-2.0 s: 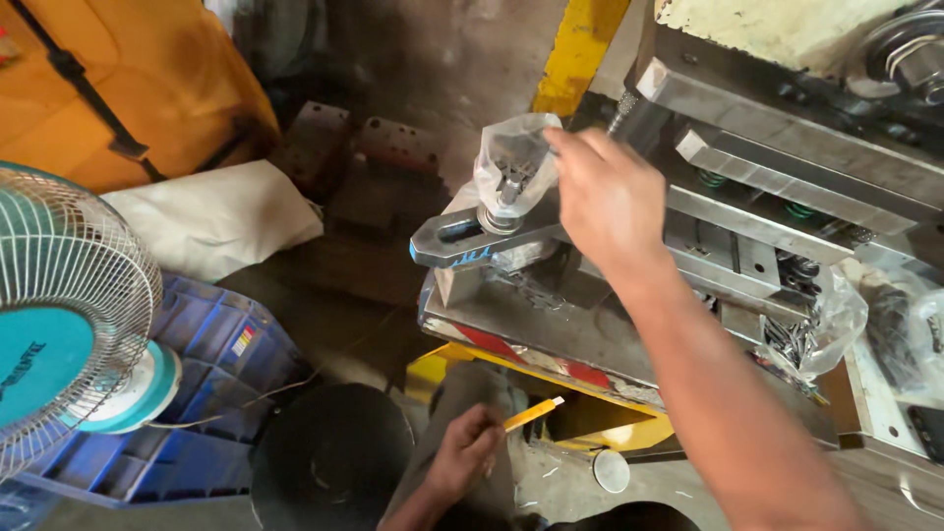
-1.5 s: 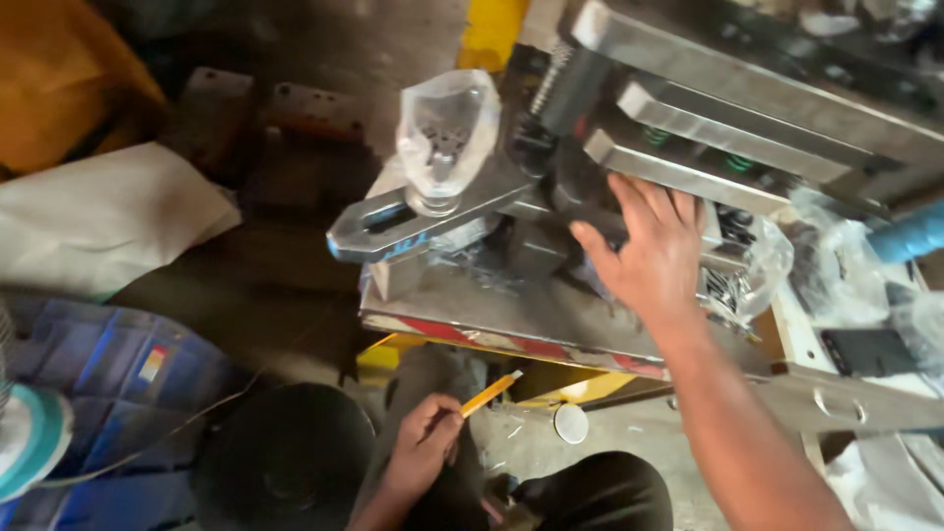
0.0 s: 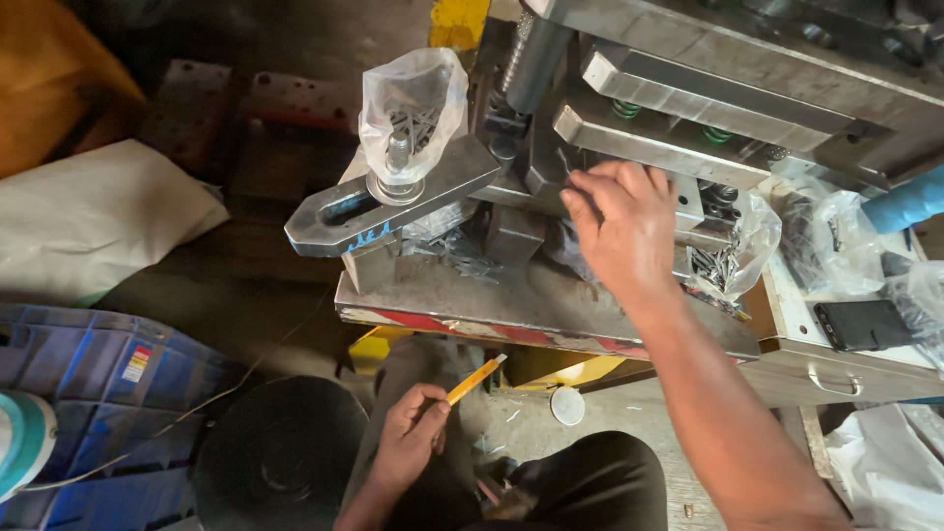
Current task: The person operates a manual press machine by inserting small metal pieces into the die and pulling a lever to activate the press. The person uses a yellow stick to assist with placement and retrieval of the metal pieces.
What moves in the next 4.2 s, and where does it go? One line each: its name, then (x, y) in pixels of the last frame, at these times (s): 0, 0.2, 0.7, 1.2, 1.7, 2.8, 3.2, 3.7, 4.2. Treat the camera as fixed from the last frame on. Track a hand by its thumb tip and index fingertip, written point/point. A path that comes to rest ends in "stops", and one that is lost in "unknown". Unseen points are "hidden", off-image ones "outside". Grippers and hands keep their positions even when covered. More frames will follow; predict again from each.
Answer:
yellow stick: (472, 381) (473, 380) (473, 380) (474, 378) (473, 378) (475, 377) (479, 375) (478, 376) (441, 300)
left hand: (449, 401)/(451, 400) (449, 402)/(452, 400) (449, 401)/(451, 400) (448, 402)/(451, 400) (451, 398)/(452, 398) (453, 398)/(454, 398) (456, 399)/(458, 398) (452, 399)/(455, 401) (416, 352)/(418, 347)
right hand: (569, 197)/(577, 180) (558, 211)/(579, 159) (554, 202)/(590, 121) (566, 206)/(604, 155) (451, 293)/(453, 259) (493, 278)/(493, 275) (484, 267)/(469, 259) (459, 250)/(464, 249) (561, 345)/(562, 333)

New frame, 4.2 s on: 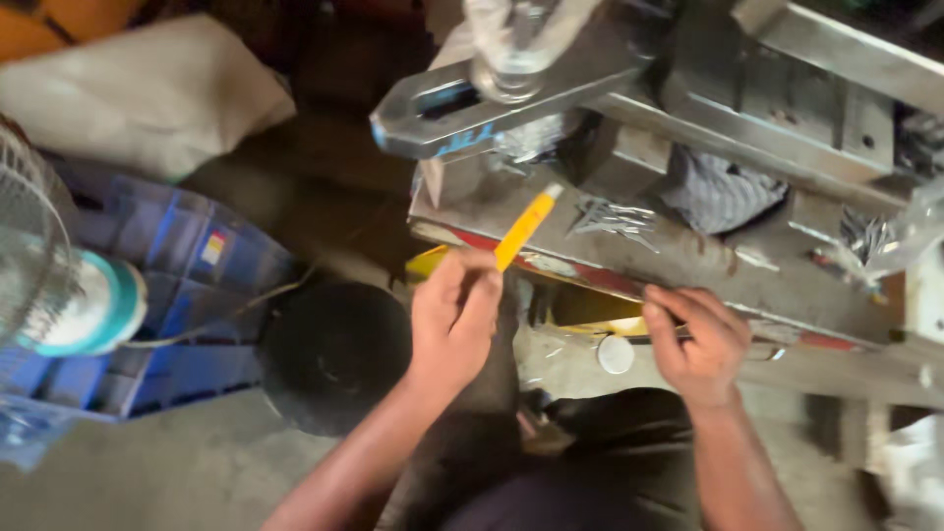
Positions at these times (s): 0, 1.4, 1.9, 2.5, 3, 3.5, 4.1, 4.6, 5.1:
yellow stick: (525, 227) (489, 187) (537, 166) (513, 234) (496, 335) stops
left hand: (490, 280)/(493, 276) (456, 205)/(451, 197) (523, 186)/(519, 165) (463, 266)/(463, 253) (464, 357)/(468, 345) stops
right hand: (649, 298)/(654, 285) (664, 290)/(669, 265) (666, 287)/(670, 262) (668, 278)/(675, 257) (517, 244)/(558, 159) (498, 246)/(553, 158) (501, 272)/(551, 192) (521, 277)/(561, 194) (618, 260)/(662, 211)

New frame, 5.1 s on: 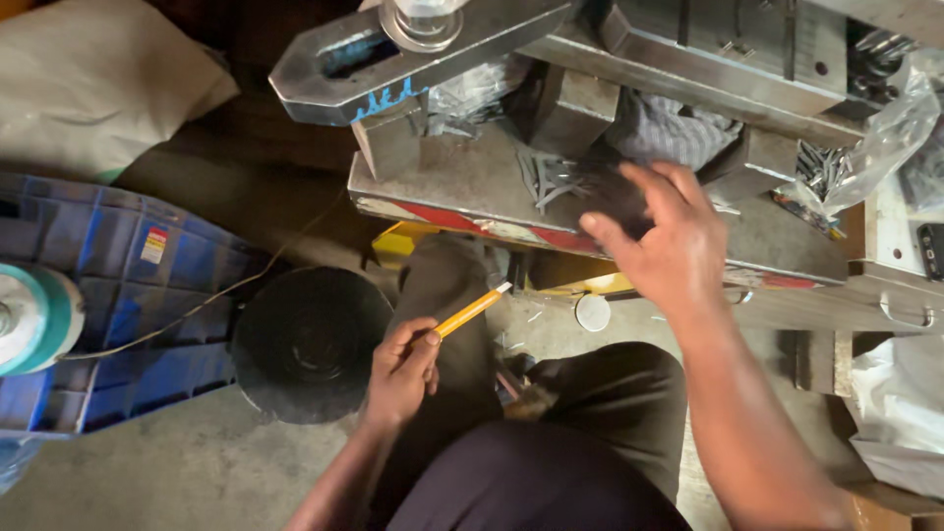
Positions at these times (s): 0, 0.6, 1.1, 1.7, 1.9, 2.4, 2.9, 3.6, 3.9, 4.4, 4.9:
yellow stick: (470, 311) (470, 310) (464, 311) (515, 315) (567, 320) (562, 306) stops
thin metal pin: hidden hidden (596, 154) (645, 210) (679, 203) hidden hidden hidden hidden hidden hidden
left hand: (435, 335)/(438, 322) (434, 337)/(435, 324) (430, 331)/(435, 318) (493, 328)/(496, 320) (554, 317)/(554, 310) (562, 294)/(562, 292) stops
right hand: (575, 219)/(616, 163) (557, 193)/(556, 179) (604, 167)/(609, 153) (667, 224)/(675, 213) (693, 216)/(704, 205) (685, 55)/outside (665, 42)/outside (676, 73)/outside (683, 69)/outside (688, 59)/outside (657, 82)/outside

